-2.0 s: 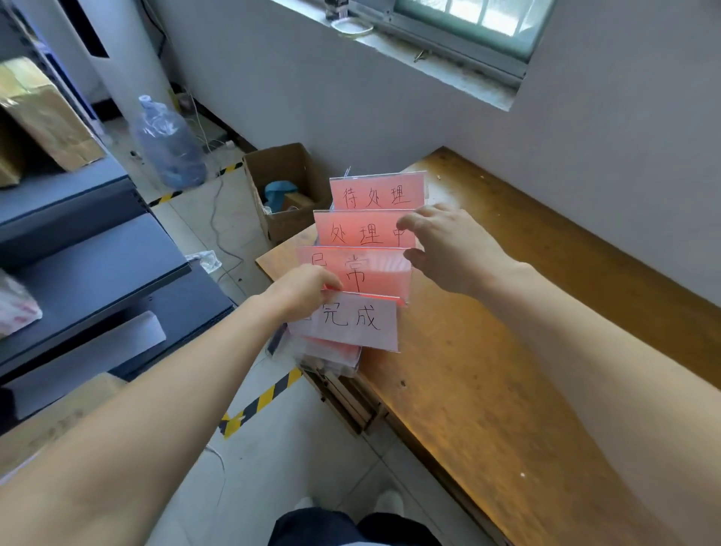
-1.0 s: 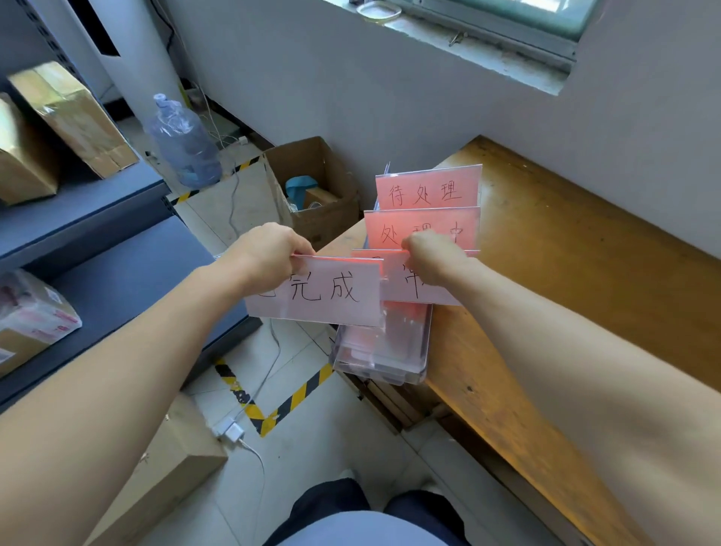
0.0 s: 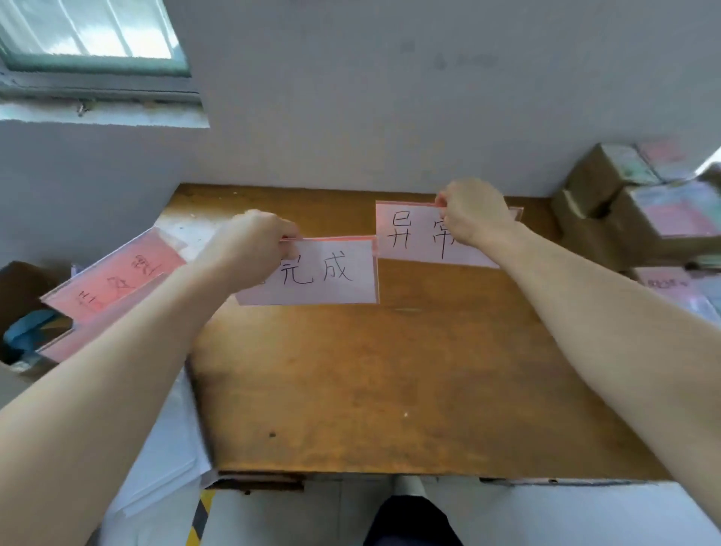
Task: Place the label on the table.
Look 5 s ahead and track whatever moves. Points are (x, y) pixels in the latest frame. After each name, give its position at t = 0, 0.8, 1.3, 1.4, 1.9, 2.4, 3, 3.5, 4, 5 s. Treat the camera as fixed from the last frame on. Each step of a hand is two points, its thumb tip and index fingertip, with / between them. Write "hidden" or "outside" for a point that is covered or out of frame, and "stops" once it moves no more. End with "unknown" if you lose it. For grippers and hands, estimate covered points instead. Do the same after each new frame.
pink sign reading 已完成: (306, 271) (399, 205) (397, 207) (396, 208) (399, 206) (403, 204) stops
pink sign reading 异常: (443, 234) (506, 209) (499, 216) stops
pink sign reading 处理中: (96, 324) (96, 324) (96, 324) (96, 324) (96, 324) (96, 324) (96, 324) (96, 324) (96, 324) (135, 321)
left hand: (289, 243)/(298, 241) (390, 188)/(398, 189) (390, 193)/(395, 195) (391, 193)/(395, 196) (395, 192)/(398, 187) (394, 189)/(400, 190) (405, 175)/(408, 162) (422, 79)/(431, 58) (105, 147)/(100, 104) outside
right hand: (456, 211)/(445, 210) (517, 187)/(504, 183) (510, 194)/(497, 191) (511, 194)/(498, 193) (508, 198)/(495, 195) (509, 199)/(496, 195) (502, 179)/(498, 171) (507, 86)/(503, 62) (262, 174)/(254, 132) (121, 293)/(113, 281)

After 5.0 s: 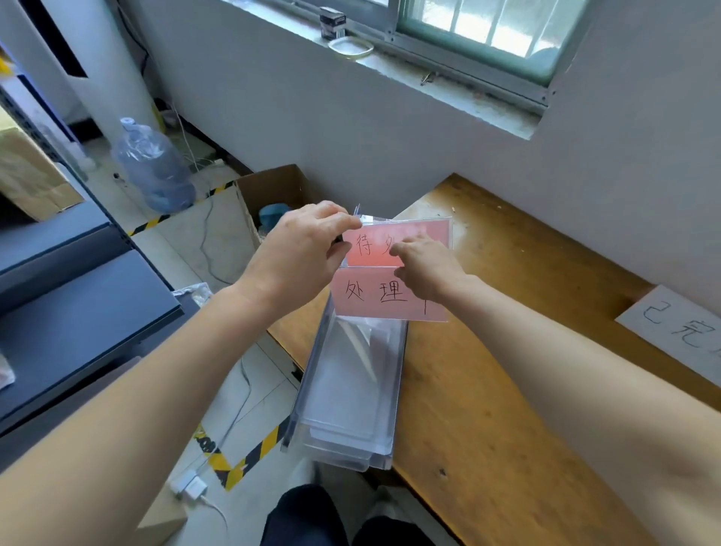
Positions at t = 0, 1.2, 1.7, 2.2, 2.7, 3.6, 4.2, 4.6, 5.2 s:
pink sign reading 处理中: (390, 293) (549, 242) (557, 242) (578, 250) (570, 266) (561, 258) stops
pink sign reading 待处理: (392, 241) (397, 247) (402, 239) (444, 207) (453, 204) (463, 210) stops
left hand: (345, 239)/(357, 219) (386, 228)/(391, 214) (390, 215)/(407, 216) (451, 184)/(462, 183) (464, 183)/(473, 181) (468, 188)/(480, 191) (469, 191)/(489, 183) (533, 148)/(549, 137) (539, 151)/(556, 116)
right hand: (398, 266)/(394, 250) (581, 225)/(560, 218) (593, 235)/(576, 225) (601, 241)/(590, 237) (588, 255)/(583, 250) (585, 249)/(576, 238) (579, 242)/(579, 237) (586, 195)/(599, 184) (609, 221)/(639, 181)

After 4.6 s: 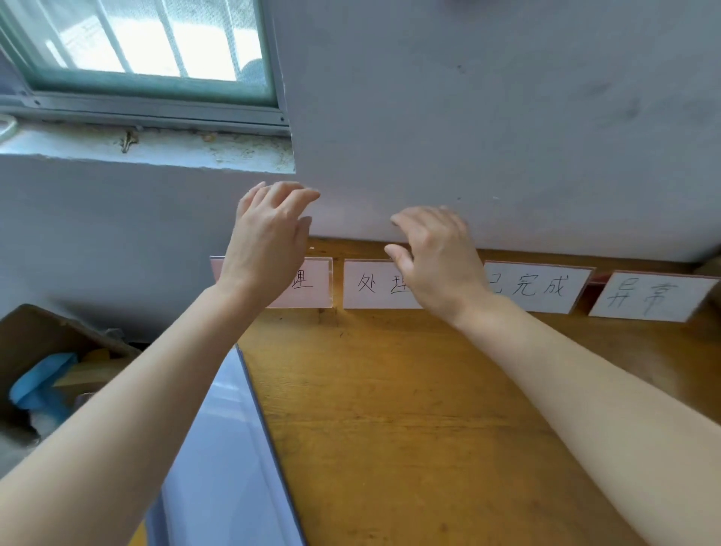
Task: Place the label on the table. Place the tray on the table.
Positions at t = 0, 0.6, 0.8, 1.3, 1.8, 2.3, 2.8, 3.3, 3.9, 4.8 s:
left hand: (300, 214)/(309, 190) outside/(274, 482) unknown
right hand: (390, 244)/(394, 221) (499, 465)/(498, 369) outside outside outside outside outside outside outside outside/(711, 494)

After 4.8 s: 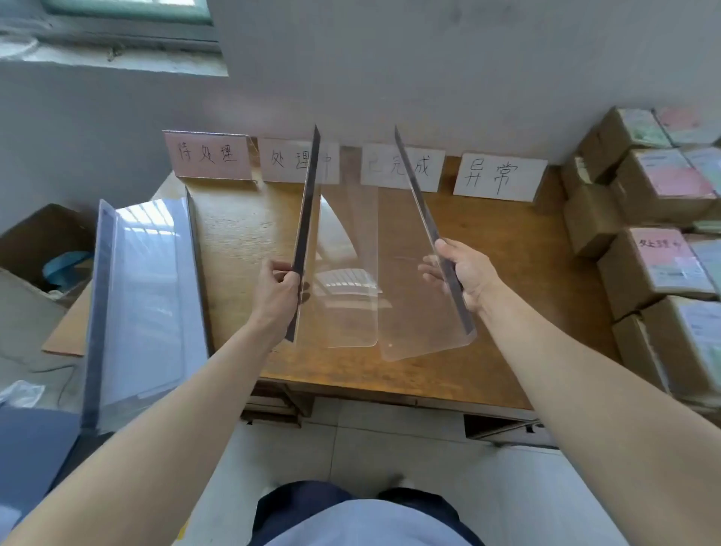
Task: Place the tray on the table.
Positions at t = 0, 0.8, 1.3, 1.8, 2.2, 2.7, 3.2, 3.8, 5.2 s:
clear plastic L-shaped tray: (341, 257) (457, 272) (483, 283) (483, 288) (484, 282) (485, 282) (490, 283) (492, 285) (488, 258)
clear plastic L-shaped tray: (415, 261) (537, 295) (568, 295) (558, 295) (560, 289) (561, 288) (560, 287) (563, 286) hidden
left hand: (294, 273)/(294, 267) (419, 272)/(424, 266) (453, 294)/(450, 287) (460, 297)/(451, 286) (459, 289)/(454, 276) (462, 289)/(456, 275) (466, 290)/(463, 277) (472, 292)/(464, 282) (66, 137)/(45, 102)
right hand: (434, 244)/(434, 243) (574, 292)/(574, 287) (608, 299)/(605, 292) (605, 311)/(597, 308) (605, 299)/(597, 295) (606, 296)/(598, 291) (611, 297)/(602, 292) (609, 285)/(600, 281) (142, 124)/(145, 82)

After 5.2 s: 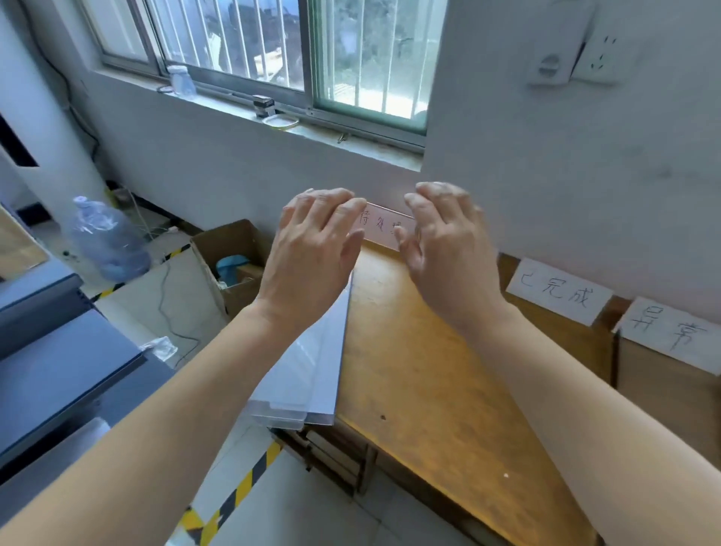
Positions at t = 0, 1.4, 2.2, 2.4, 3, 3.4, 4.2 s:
clear plastic L-shaped tray: hidden (282, 318) (266, 315) (272, 316) (300, 310) (378, 329) (474, 373)
frosted white plastic tray: (329, 355) (316, 322) (317, 321) (328, 326) (365, 328) (452, 359) (565, 410)
left hand: (358, 224)/(355, 200) (253, 331)/(254, 329) (250, 315)/(247, 310) (258, 304)/(255, 307) (279, 291)/(284, 296) (355, 301)/(360, 307) (441, 353)/(439, 353)
right hand: (402, 226)/(414, 199) (344, 338)/(341, 335) (337, 320)/(344, 313) (338, 316)/(347, 313) (386, 309)/(390, 305) (488, 359)/(489, 354) (607, 434)/(606, 431)

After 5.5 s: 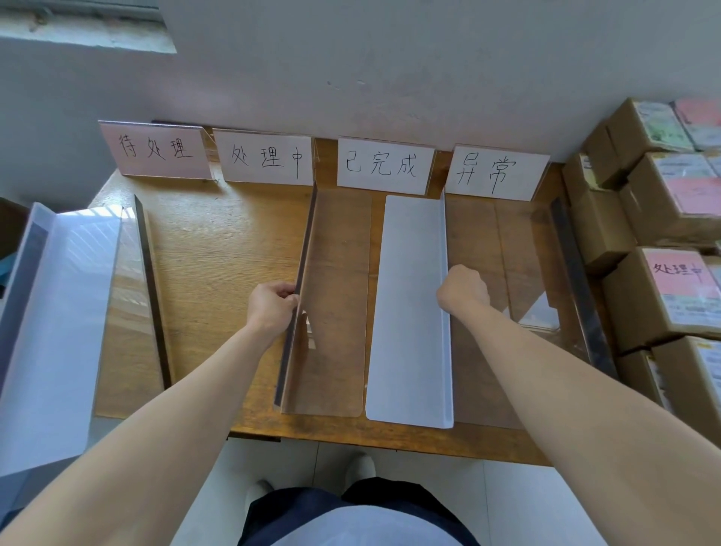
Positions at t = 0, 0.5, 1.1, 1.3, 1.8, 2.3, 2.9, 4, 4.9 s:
clear plastic L-shaped tray: (331, 299) (337, 302) (333, 300) (333, 299) (307, 308) stops
clear plastic L-shaped tray: (56, 338) (56, 338) (56, 338) (56, 338) (56, 338) (56, 338) (56, 338) (41, 331) (126, 324)
clear plastic L-shaped tray: (133, 321) (133, 321) (133, 321) (133, 321) (133, 321) (133, 321) (133, 321) (171, 317) (253, 298)
left hand: (293, 295)/(293, 284) (300, 294)/(299, 285) (286, 291)/(290, 285) (290, 290)/(295, 285) (262, 227)/(250, 211) outside outside outside (52, 330)/(64, 333)
right hand: (455, 293)/(452, 289) (442, 265)/(437, 258) (415, 255)/(412, 249) (409, 248)/(404, 242) (315, 204)/(326, 183) outside/(11, 175) (47, 323)/(67, 297) (181, 306)/(193, 296) (285, 293)/(278, 294)

